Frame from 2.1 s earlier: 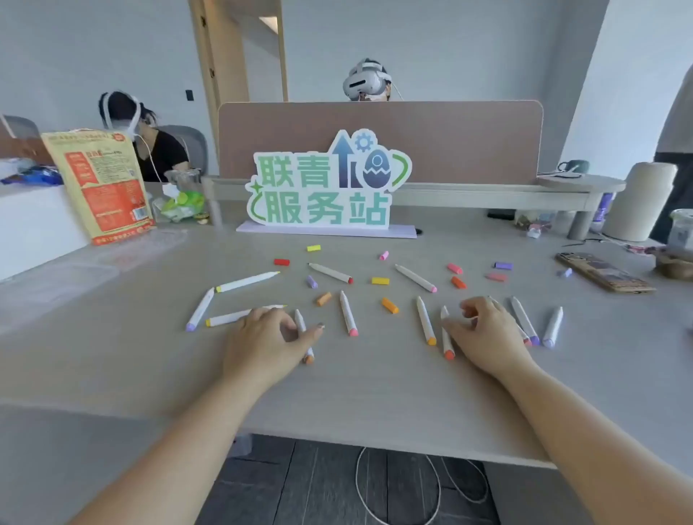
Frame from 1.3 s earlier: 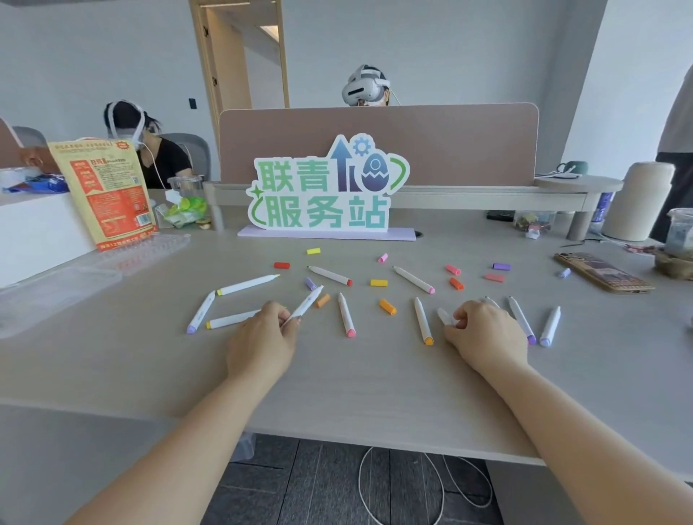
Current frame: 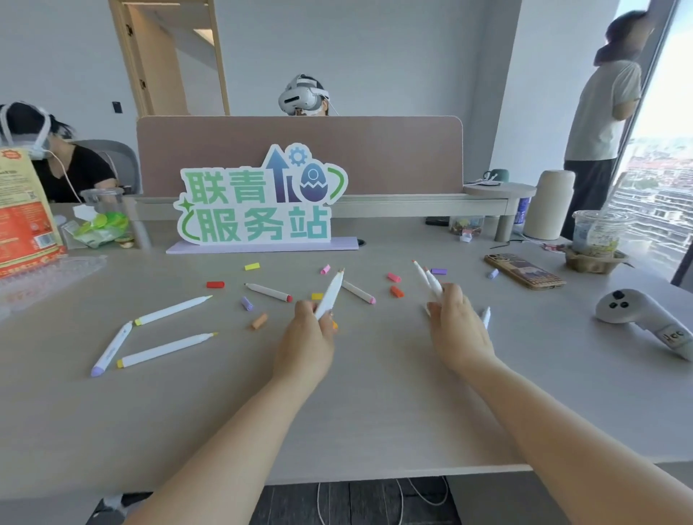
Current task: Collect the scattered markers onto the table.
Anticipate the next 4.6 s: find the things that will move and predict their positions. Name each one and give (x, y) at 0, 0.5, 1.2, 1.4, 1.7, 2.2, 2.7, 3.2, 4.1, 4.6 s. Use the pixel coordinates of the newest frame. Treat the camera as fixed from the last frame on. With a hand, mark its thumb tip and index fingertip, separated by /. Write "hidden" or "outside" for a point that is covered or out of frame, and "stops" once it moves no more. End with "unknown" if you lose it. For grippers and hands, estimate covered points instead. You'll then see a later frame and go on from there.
white marker with tan end: (327, 297) (425, 294) (421, 290) (417, 286) (378, 281) (357, 272) (364, 274) (267, 288) hidden hidden
white marker with coral pink end: (332, 293) (435, 297) (432, 295) (430, 291) (390, 285) hidden hidden hidden hidden hidden
white marker with orange end: (434, 285) (491, 296) hidden hidden hidden hidden hidden hidden hidden hidden
white marker with red-orange end: (423, 277) (480, 295) (492, 289) (482, 289) (457, 299) (443, 277) (425, 274) hidden hidden hidden
white marker with pale blue end: (486, 318) (481, 331) hidden hidden hidden hidden hidden hidden hidden hidden
white marker with golden yellow end: (166, 350) (166, 350) (166, 350) (166, 350) (166, 350) (166, 350) (166, 350) (166, 350) (166, 350) (134, 306)
white marker with lavender end: (112, 349) (112, 349) (112, 349) (112, 349) (112, 349) (112, 349) (112, 349) (112, 349) (164, 327) hidden
left hand: (328, 308)/(324, 313) (448, 305)/(416, 312) (428, 305)/(414, 313) (423, 302)/(408, 305) (387, 298)/(372, 305) (363, 287)/(350, 292) (367, 290)/(355, 294) (278, 310)/(271, 312) (152, 345)/(134, 328) (115, 330)/(111, 344)
right hand: (439, 301)/(443, 299) (470, 305)/(498, 316) (500, 305)/(507, 321) (490, 305)/(498, 312) (445, 316)/(475, 321) (452, 289)/(464, 302) (432, 280)/(446, 290) (348, 286)/(356, 298) (225, 297)/(233, 293) (228, 299)/(236, 295)

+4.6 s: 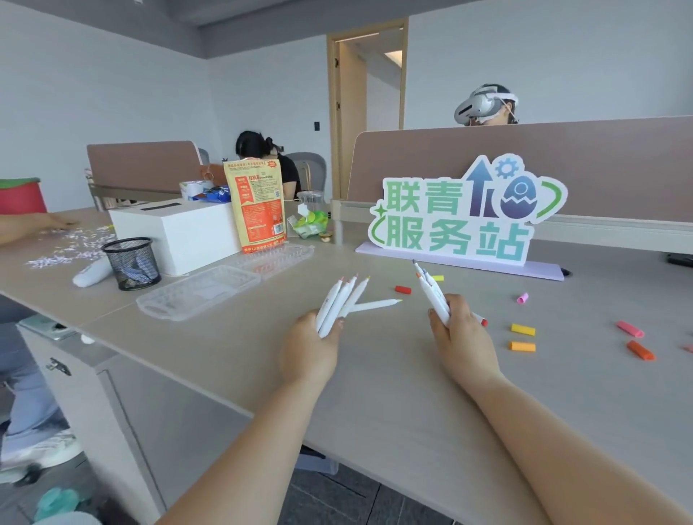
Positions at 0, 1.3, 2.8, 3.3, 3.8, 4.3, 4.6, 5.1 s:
white marker with lemon yellow end: (368, 306) (368, 306) (261, 312) (274, 311) (286, 311) stops
left hand: (339, 315)/(334, 326) (333, 317)/(321, 324) (265, 307)/(257, 308) (274, 304)/(262, 305) (274, 303)/(284, 287) (275, 304)/(288, 290) (273, 297)/(285, 285) (409, 315)/(410, 288)
right hand: (434, 311)/(439, 308) (464, 292)/(478, 295) (308, 299)/(316, 300) (310, 300)/(326, 291) (294, 302)/(303, 285) (285, 301)/(291, 292) (296, 295)/(301, 291) (438, 327)/(454, 308)

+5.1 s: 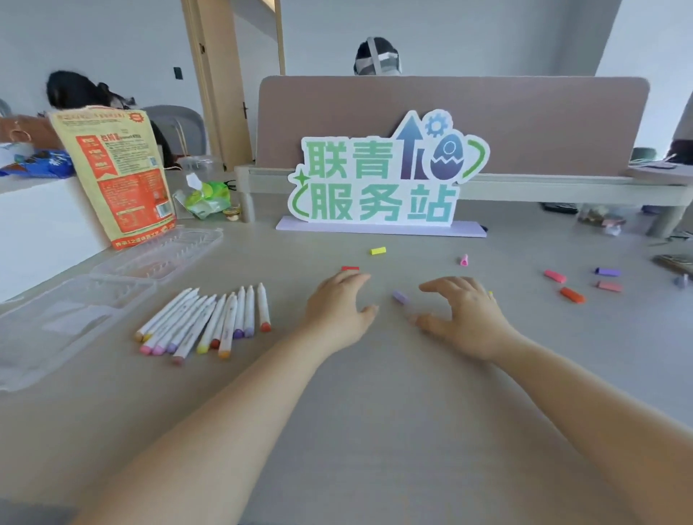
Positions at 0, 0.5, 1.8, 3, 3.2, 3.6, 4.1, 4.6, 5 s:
orange cap: hidden hidden hidden (484, 287) (486, 287) (484, 278) (469, 251) (481, 261) (508, 262)
tan cap: (412, 316) (460, 298) hidden hidden hidden hidden hidden hidden hidden
light pink cap: (463, 260) (463, 260) (463, 260) (463, 260) (463, 260) (463, 260) (463, 260) (478, 261) hidden
red-orange cap: (572, 294) (572, 294) (569, 288) (608, 284) (604, 283) (580, 278) (543, 263) (545, 267) (586, 256)
left hand: (374, 302)/(366, 270) (401, 299)/(406, 290) (487, 295)/(478, 293) (488, 286)/(481, 289) (494, 286)/(483, 291) (483, 274)/(468, 284) (466, 248)/(454, 255) (478, 254)/(462, 260) (511, 255)/(502, 265)
right hand: (411, 312)/(419, 285) (453, 302)/(450, 287) (578, 285)/(577, 286) (600, 285)/(601, 283) (601, 282)/(603, 279) (578, 276)/(575, 276) (544, 261)/(537, 259) (543, 266)/(538, 265) (576, 257)/(566, 267)

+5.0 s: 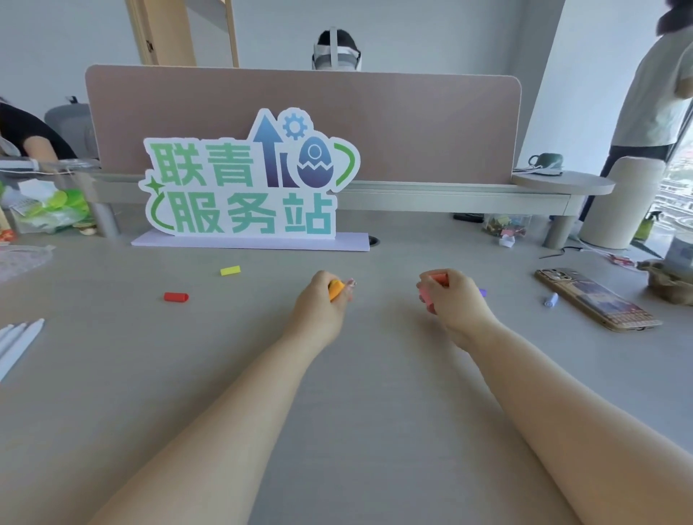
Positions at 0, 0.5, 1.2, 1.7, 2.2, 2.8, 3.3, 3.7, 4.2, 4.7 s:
red cap: (175, 297) (175, 297) (175, 297) (175, 297) (175, 297) (175, 297) (175, 297) (167, 292) (204, 268) hidden
orange cap: (336, 288) (451, 288) (471, 293) (437, 291) (208, 310) (136, 342) (3, 320) (39, 327) (89, 290) (150, 277)
coral pink cap: (424, 294) hidden hidden hidden hidden hidden hidden hidden (202, 281) hidden
red-orange cap: (439, 277) (564, 286) (529, 291) (440, 294) (332, 297) (266, 293) (178, 285) (193, 273) (212, 259) hidden
purple cap: (483, 292) (483, 292) (483, 292) (453, 292) hidden hidden hidden hidden hidden hidden
pale blue cap: (551, 300) (551, 300) (538, 301) (527, 302) (296, 323) (36, 332) (36, 332) (63, 327) (118, 282) (171, 270)
left hand: (352, 278)/(344, 289) (454, 285)/(454, 282) (470, 285)/(466, 287) (446, 282)/(429, 297) (221, 305)/(231, 303) (149, 328)/(148, 330) (25, 308)/(25, 317) (43, 327)/(58, 325) (117, 283)/(113, 290) (165, 269)/(168, 277)
right hand: (430, 277)/(424, 288) (564, 290)/(562, 281) (521, 291)/(529, 291) (519, 294)/(533, 292) (325, 301)/(332, 305) (262, 297)/(269, 299) (175, 283)/(183, 285) (161, 289)/(177, 286) (203, 259)/(197, 272) (207, 251)/(217, 261)

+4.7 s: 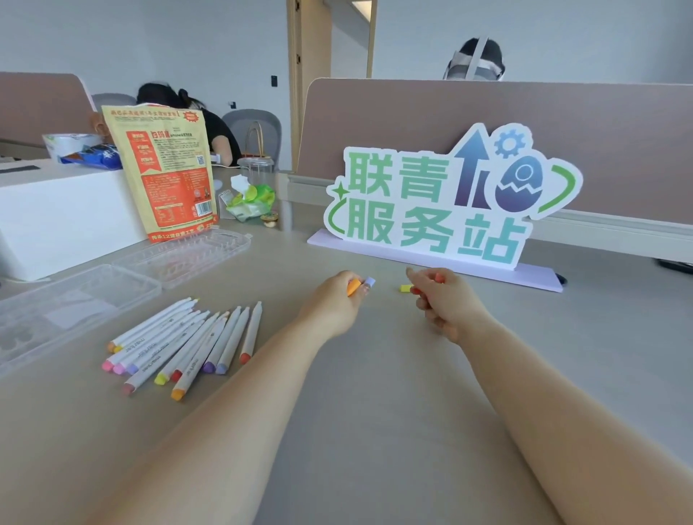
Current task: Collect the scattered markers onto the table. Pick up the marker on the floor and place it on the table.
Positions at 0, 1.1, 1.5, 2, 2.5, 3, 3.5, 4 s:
lemon yellow cap: (406, 288) (244, 282) (246, 285) (242, 288) (242, 288) (242, 288) hidden hidden
orange cap: (353, 286) (218, 281) (220, 287) (218, 293) (215, 299) (215, 299) hidden hidden
red-orange cap: hidden (259, 277) (259, 279) (254, 295) (254, 295) (254, 295) hidden hidden
pale blue cap: (369, 281) (233, 281) (236, 288) (231, 285) (231, 285) (231, 285) hidden hidden
left hand: (365, 280)/(361, 286) (232, 288)/(227, 284) (235, 295)/(234, 282) (224, 304)/(242, 264) (214, 281)/(216, 252) (356, 349)/(370, 324) unknown
right hand: (408, 268)/(414, 280) (248, 281)/(256, 279) (239, 289)/(245, 275) (249, 245)/(241, 270) (267, 239)/(257, 255) (440, 359)/(438, 346) unknown

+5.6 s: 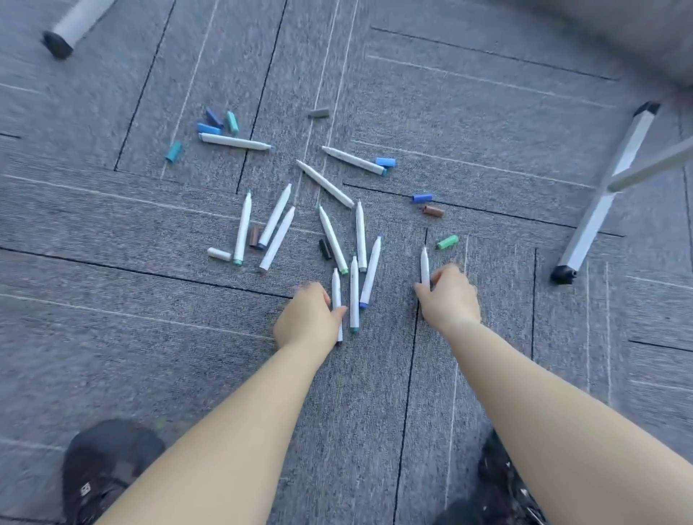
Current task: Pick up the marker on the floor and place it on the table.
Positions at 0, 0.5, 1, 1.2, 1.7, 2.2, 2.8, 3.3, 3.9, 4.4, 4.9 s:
white marker with black end: (337, 305) (319, 264) (324, 218) (334, 211) (314, 196) (276, 211) (277, 214) (250, 191) (279, 198) (229, 199) (227, 180)
white marker with grey end: (424, 271) (397, 247) (389, 245) (394, 222) (365, 209) (369, 231) (364, 266) (339, 178) (322, 165) (350, 141) (329, 138)
white marker with blue end: (370, 272) (370, 272) (378, 271) (386, 246) (373, 206) (376, 227) hidden hidden hidden hidden hidden
white marker with green end: (332, 239) (332, 239) (332, 239) (332, 239) (324, 201) (284, 222) hidden hidden hidden hidden hidden
white marker with brown end: (277, 239) (277, 239) (277, 239) (277, 239) (277, 239) (264, 216) hidden hidden hidden hidden hidden
white marker with navy end: (275, 215) (275, 215) (275, 215) (275, 215) (275, 215) (281, 222) (288, 229) hidden hidden hidden hidden
white marker with mint end: (243, 227) (243, 227) (243, 227) (243, 227) (243, 227) (243, 227) (243, 227) (243, 227) (243, 227) (246, 207) (252, 207)
plain white marker: (326, 184) (326, 184) (326, 184) (326, 184) (326, 184) (326, 184) (326, 184) (326, 184) (314, 181) (350, 149) (328, 148)
white marker with sky blue end: (354, 160) (354, 160) (354, 160) (354, 160) (354, 160) (354, 160) (354, 160) (354, 160) (354, 160) (354, 160) (320, 147)
left hand: (343, 300)/(325, 304) (327, 267)/(315, 274) (343, 231)/(321, 239) (344, 229)/(330, 231) (329, 211)/(318, 217) (280, 229)/(263, 228) (281, 238)/(265, 239) (268, 211)/(255, 210) (286, 213)/(270, 213) (253, 215)/(230, 214) (256, 190)/(241, 192)
right hand: (416, 280)/(433, 280) (393, 259)/(394, 261) (377, 262)/(389, 268) (383, 237)/(393, 245) (350, 222)/(374, 226) (365, 245)/(373, 250) (350, 283)/(362, 284) (331, 199)/(340, 199) (323, 184)/(335, 178) (348, 166)/(359, 156) (326, 152)/(338, 154)

